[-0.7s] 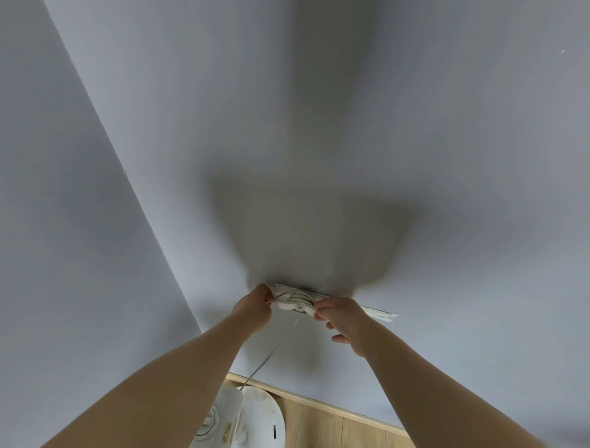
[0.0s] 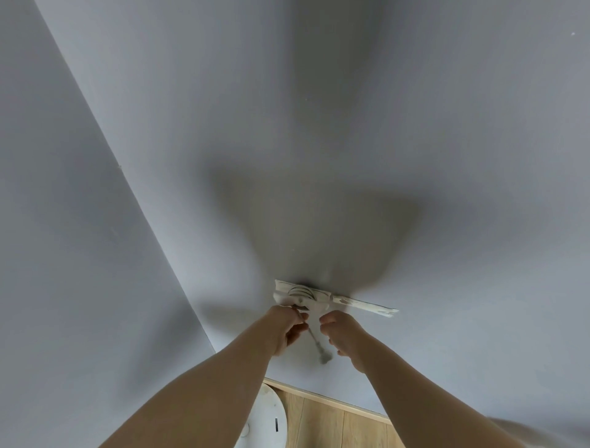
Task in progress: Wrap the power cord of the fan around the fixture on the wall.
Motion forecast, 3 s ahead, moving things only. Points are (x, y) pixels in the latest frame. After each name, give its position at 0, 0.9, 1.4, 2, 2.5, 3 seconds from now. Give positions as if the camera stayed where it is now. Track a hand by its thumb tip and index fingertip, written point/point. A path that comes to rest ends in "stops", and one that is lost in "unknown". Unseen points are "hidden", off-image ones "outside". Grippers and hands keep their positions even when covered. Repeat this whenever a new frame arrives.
white fan power cord: (304, 314) (306, 303) (312, 300) (315, 297) (301, 300) (302, 303)
left hand: (298, 323)/(306, 317) (279, 289)/(275, 281) (292, 296)/(301, 283) (295, 317)/(312, 290) (282, 306)/(300, 274) (275, 304)/(291, 274)
right hand: (326, 329)/(318, 322) (340, 311)/(347, 321) (341, 296)/(348, 296) (318, 290)/(325, 288) (318, 301)/(302, 282) (329, 298)/(320, 292)

